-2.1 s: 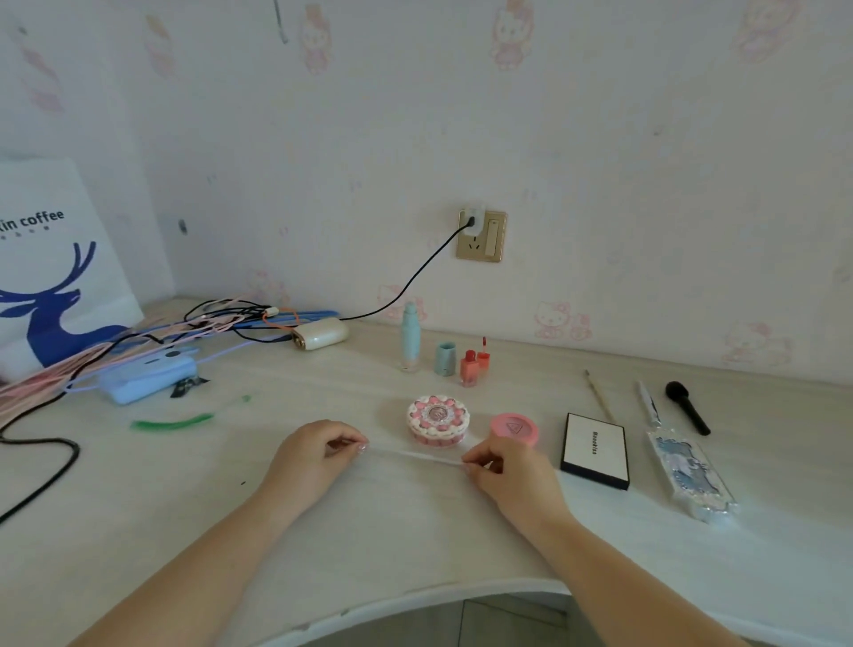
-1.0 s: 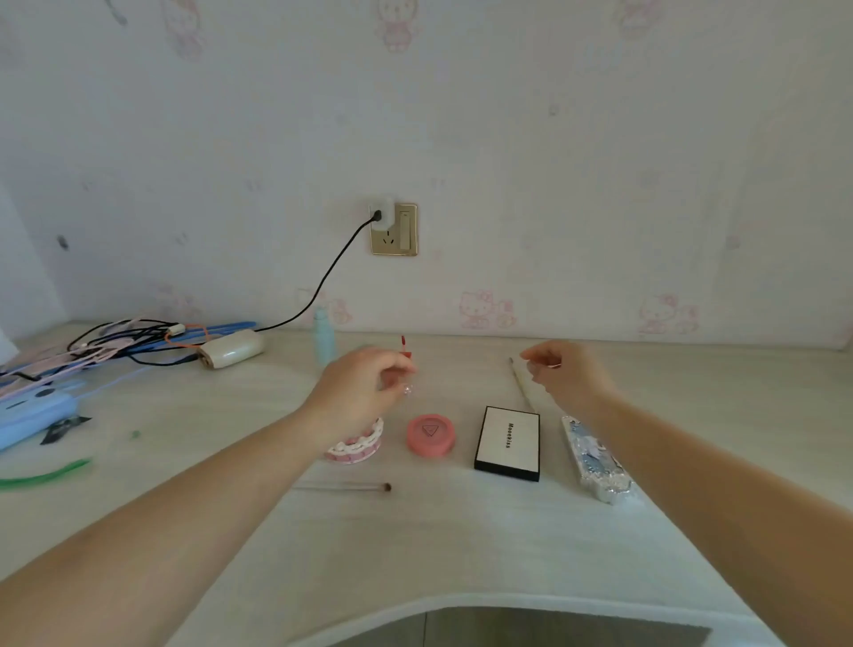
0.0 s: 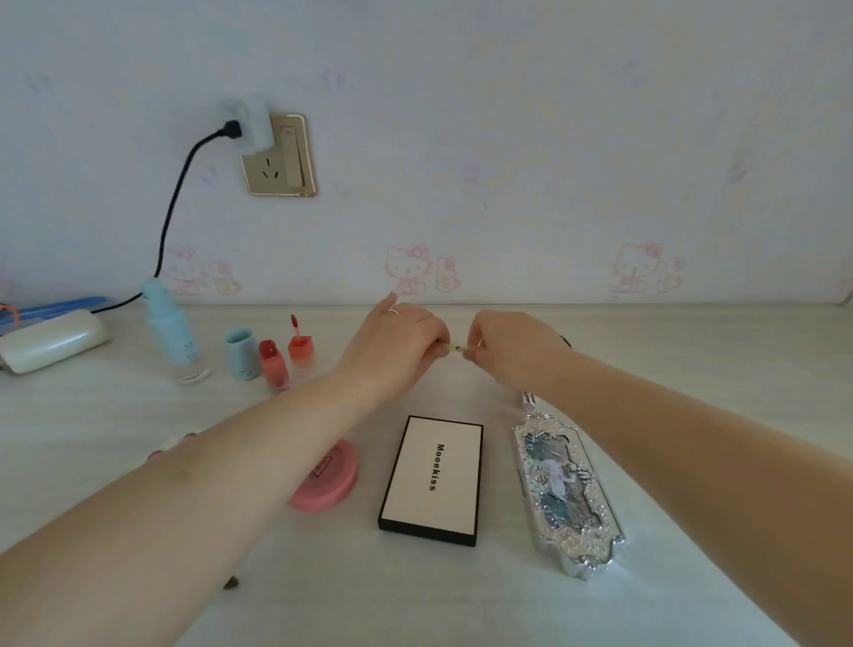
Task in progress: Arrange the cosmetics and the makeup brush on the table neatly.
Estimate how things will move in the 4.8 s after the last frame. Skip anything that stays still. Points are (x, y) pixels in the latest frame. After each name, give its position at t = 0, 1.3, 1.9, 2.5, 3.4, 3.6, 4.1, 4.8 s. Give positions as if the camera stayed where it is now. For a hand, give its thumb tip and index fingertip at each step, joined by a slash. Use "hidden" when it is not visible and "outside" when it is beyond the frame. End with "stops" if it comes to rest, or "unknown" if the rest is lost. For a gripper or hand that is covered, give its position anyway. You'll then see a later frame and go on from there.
pale yellow makeup pencil: (456, 350) (95, 619) (110, 596) (136, 575) (126, 596) stops
clear plastic pencil cap: hidden (176, 620) (198, 607) (197, 616) (225, 618) stops
white and silver eyeliner pen: (529, 399) (529, 399) (529, 399) (529, 399) (529, 399) (529, 399) (529, 399) (504, 368)
silver eyeliner cap: (530, 406) (530, 406) (530, 406) (530, 406) (530, 406) (530, 406) (530, 406) (516, 362)
left hand: (443, 341)/(442, 339) outside/(33, 646) outside/(64, 610) (13, 632)/(53, 611) outside/(34, 613) (62, 607)/(140, 533) (467, 394)/(481, 371) (499, 370)/(491, 373)
right hand: (464, 344)/(472, 341) (167, 643)/outside (202, 639)/(168, 631) (224, 631)/(178, 627) (206, 621)/(179, 602) (349, 552)/(296, 545) (612, 384)/(581, 368) (518, 358)/(497, 350)

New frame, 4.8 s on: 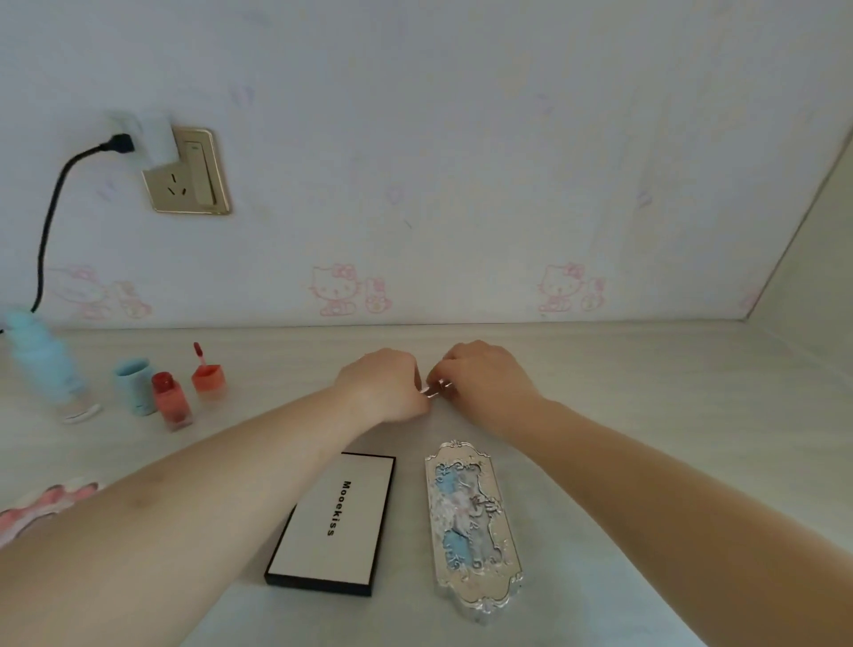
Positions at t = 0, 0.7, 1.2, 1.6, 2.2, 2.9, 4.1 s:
white and silver eyeliner pen: (429, 392) (291, 423) outside outside outside outside outside
silver eyeliner cap: (443, 386) (353, 419) (77, 587) outside outside outside outside
left hand: (423, 395)/(416, 398) (288, 443)/(288, 424) outside unknown
right hand: (442, 382)/(423, 374) (356, 408)/(351, 452) outside outside outside outside outside

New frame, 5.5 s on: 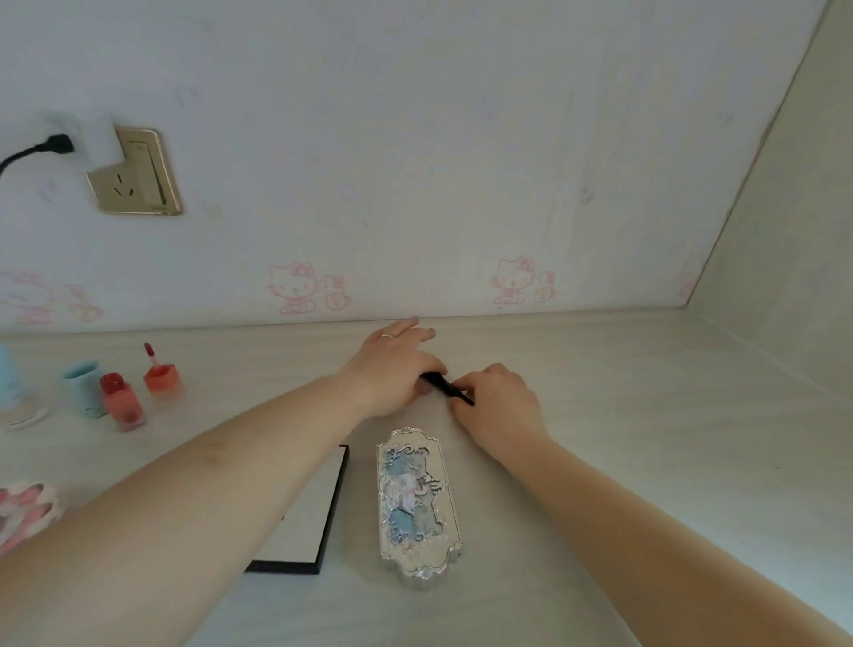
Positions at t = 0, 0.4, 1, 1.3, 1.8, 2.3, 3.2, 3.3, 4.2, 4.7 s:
black powder brush: (446, 387) (436, 378) outside outside outside outside outside stops
pink and white ornate round compact: (24, 512) (24, 512) (24, 512) (24, 512) (24, 512) (24, 512) outside outside outside (124, 428)
left hand: (433, 379)/(448, 363) (429, 381)/(432, 370) outside outside outside outside outside/(20, 450) outside/(11, 447) (9, 359)/(167, 373) (125, 364)/(221, 386)
right hand: (454, 393)/(448, 381) (464, 387)/(449, 375) outside outside outside outside outside outside outside/(122, 320) (331, 262)/(290, 349)

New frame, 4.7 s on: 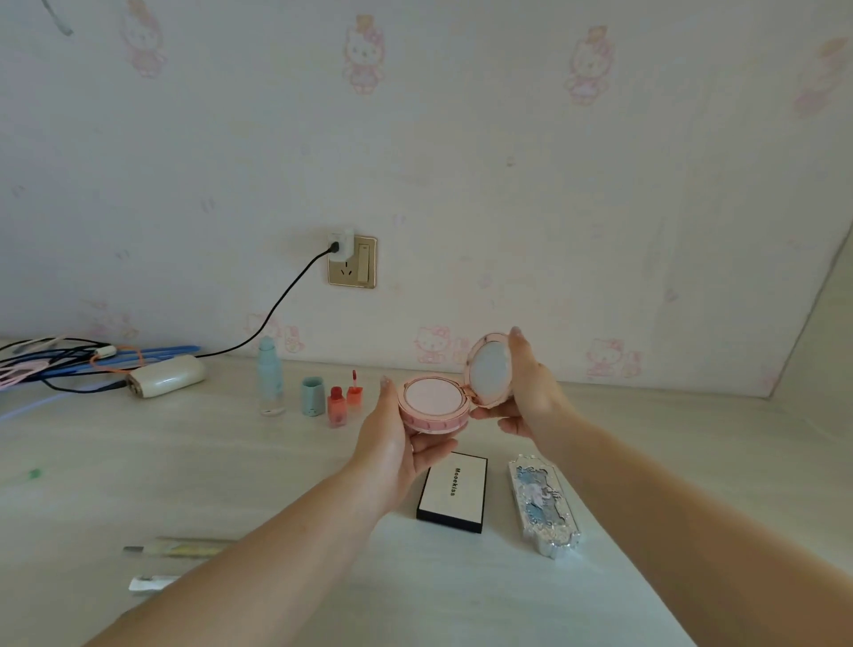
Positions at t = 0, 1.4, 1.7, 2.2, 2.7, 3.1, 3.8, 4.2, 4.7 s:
pink and white ornate round compact: (436, 402) (414, 415) (425, 409) stops
round pink blush compact: (371, 477) (371, 477) (371, 477) (373, 476) (396, 428) (437, 424) (531, 430) (532, 416) (523, 421)
left hand: (391, 376)/(435, 397) (391, 410)/(393, 401) (373, 459)/(371, 420) (389, 499)/(374, 421) (411, 450)/(409, 403) (463, 451)/(454, 406) (554, 452)/(530, 417) (552, 431)/(528, 423) (535, 433)/(508, 407)
right hand: (515, 331)/(479, 380) (472, 368)/(461, 389) (473, 379)/(470, 377) (386, 473)/(381, 446) (401, 426)/(387, 422) (435, 406)/(440, 442) (587, 399)/(567, 405) (575, 389)/(556, 401) (564, 393)/(551, 398)

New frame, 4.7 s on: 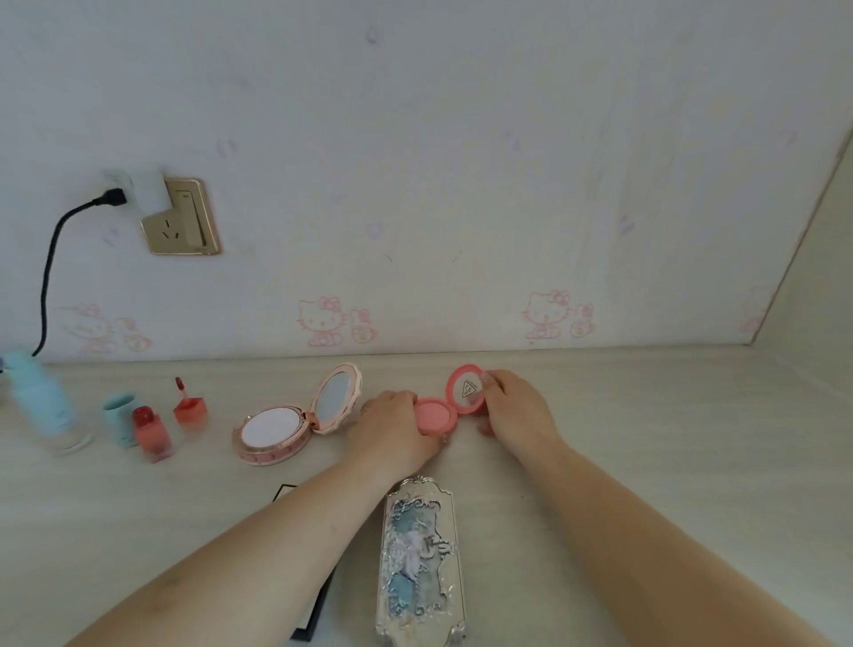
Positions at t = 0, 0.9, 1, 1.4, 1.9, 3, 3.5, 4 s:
black and white rectangular palette: (307, 594) (307, 594) (285, 561) (259, 536) (185, 536) (147, 546) (129, 577) (163, 559)
left hand: (447, 432)/(417, 397) (253, 576)/(241, 482) (260, 593)/(270, 512) (203, 556)/(248, 510) (159, 492)/(217, 493) (86, 535)/(110, 507) (49, 545)/(50, 550) (92, 527)/(116, 517)
right hand: (485, 373)/(472, 379) (278, 534)/(324, 487) (275, 546)/(334, 516) (236, 515)/(302, 498) (154, 525)/(209, 476) (258, 475)/(228, 482) (252, 535)/(221, 509) (255, 509)/(283, 478)

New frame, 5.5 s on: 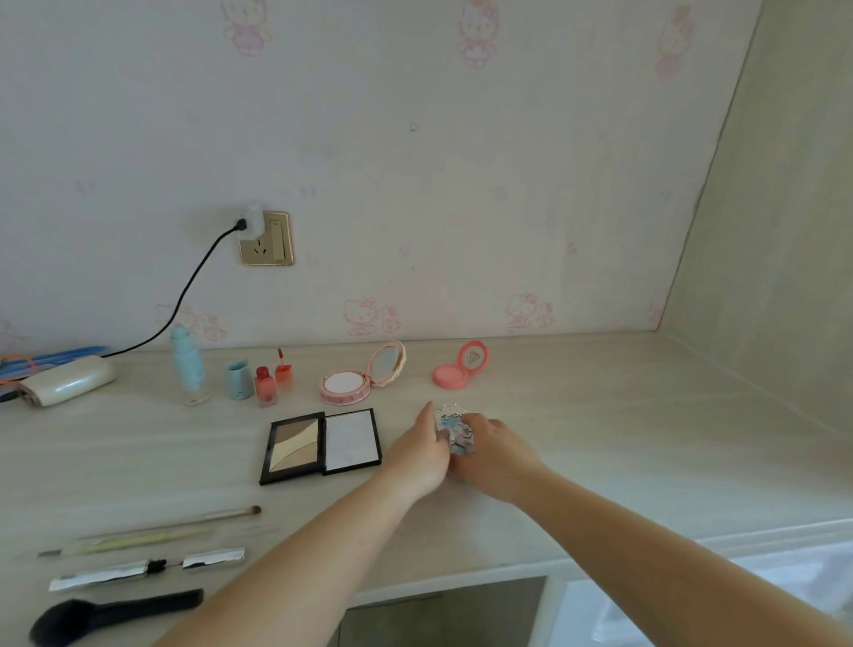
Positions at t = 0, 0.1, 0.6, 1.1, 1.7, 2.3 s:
ornate silver eyeshadow palette: (454, 430) (458, 430) (477, 417) (471, 421) (477, 415) (459, 428)
left hand: (445, 427)/(437, 401) (449, 427)/(439, 395) (471, 400)/(486, 400) (473, 404)/(499, 412) (452, 411)/(477, 414) (448, 437)/(438, 408)
right hand: (443, 452)/(463, 415) (448, 447)/(467, 412) (471, 407)/(476, 400) (455, 418)/(465, 407) (521, 404)/(495, 403) (503, 394)/(483, 413)

